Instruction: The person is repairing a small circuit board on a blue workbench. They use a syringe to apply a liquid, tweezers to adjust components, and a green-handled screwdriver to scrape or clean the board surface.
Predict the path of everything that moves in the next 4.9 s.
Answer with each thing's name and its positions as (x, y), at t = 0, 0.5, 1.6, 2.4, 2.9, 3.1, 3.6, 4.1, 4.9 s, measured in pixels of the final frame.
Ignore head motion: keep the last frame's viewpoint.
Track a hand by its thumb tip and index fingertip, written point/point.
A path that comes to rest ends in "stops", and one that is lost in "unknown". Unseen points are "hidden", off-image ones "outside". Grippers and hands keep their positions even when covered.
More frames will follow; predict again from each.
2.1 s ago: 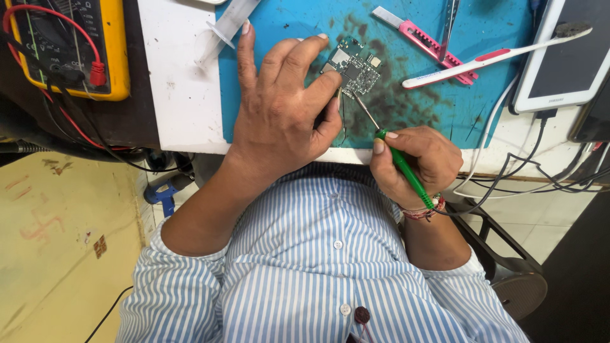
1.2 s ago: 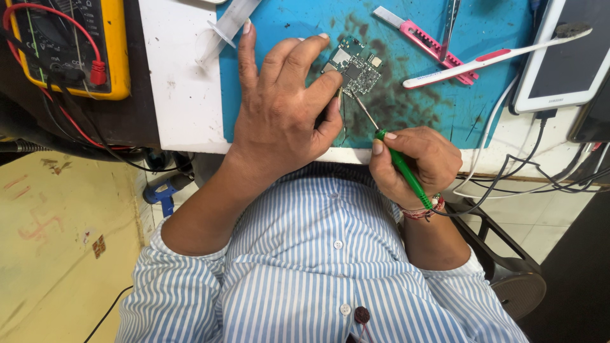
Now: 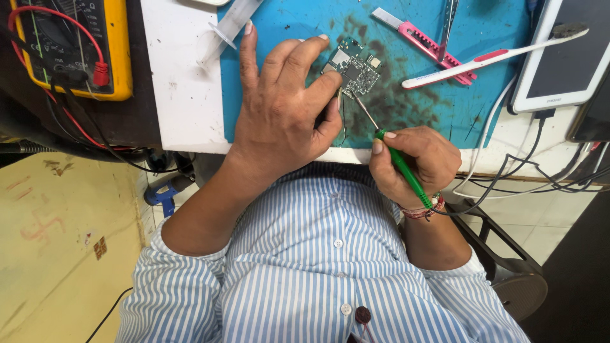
green-handled soldering tool: (396, 156) (395, 156) (397, 158) (396, 157) (396, 155) (396, 154) (401, 157) (429, 117) (417, 50)
white and red toothbrush: (493, 57) (493, 57) (493, 57) (493, 57) (493, 57) (493, 57) (493, 57) (493, 57) (506, 59)
right hand: (381, 138)/(390, 136) (380, 137)/(390, 137) (382, 138)/(393, 139) (379, 138)/(390, 138) (381, 137)/(391, 136) (381, 137)/(391, 136) (385, 137)/(395, 135) (412, 106)/(424, 94) (412, 25)/(412, 19)

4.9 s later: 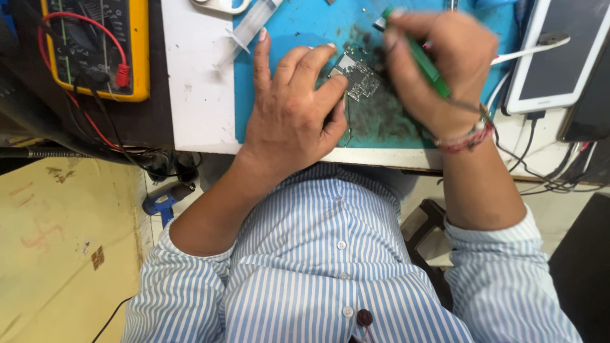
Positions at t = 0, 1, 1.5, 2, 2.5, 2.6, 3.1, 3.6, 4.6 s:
green-handled soldering tool: (416, 51) (410, 148) (407, 151) stops
white and red toothbrush: (498, 59) (480, 56) stops
right hand: (410, 29)/(410, 23) (391, 132)/(402, 129) (386, 135)/(399, 133) (387, 135)/(398, 133) stops

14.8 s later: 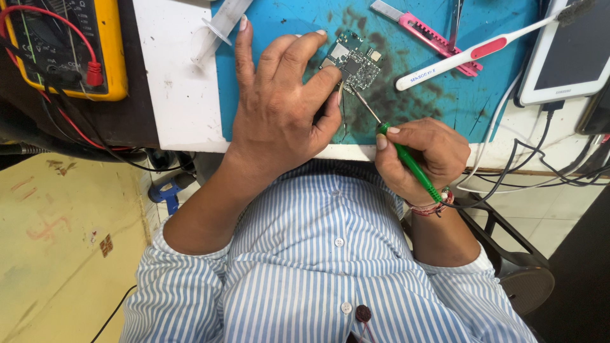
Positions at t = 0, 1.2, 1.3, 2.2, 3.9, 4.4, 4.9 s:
green-handled soldering tool: (402, 152) (400, 152) (401, 152) (401, 151) (403, 152) (404, 152) (427, 152)
left hand: (333, 96)/(327, 80) (332, 96)/(328, 81) (333, 97)/(327, 80) (332, 97)/(328, 81) (331, 96)/(328, 81) (331, 96)/(327, 81) (331, 109)/(361, 45)
right hand: (383, 133)/(394, 133) (383, 134)/(393, 132) (383, 134)/(393, 132) (381, 133)/(393, 131) (385, 133)/(395, 132) (387, 131)/(397, 133) (416, 135)/(431, 130)

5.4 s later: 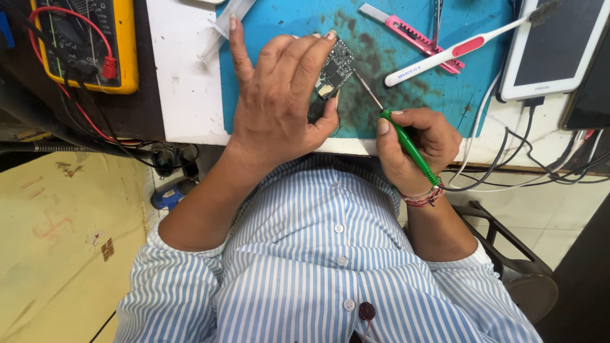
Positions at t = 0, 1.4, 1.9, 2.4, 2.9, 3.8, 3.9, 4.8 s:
green-handled soldering tool: (403, 138) (389, 136) stops
left hand: (328, 99)/(323, 42) (328, 92)/(332, 46) stops
right hand: (386, 119)/(399, 116) (372, 120)/(385, 118) stops

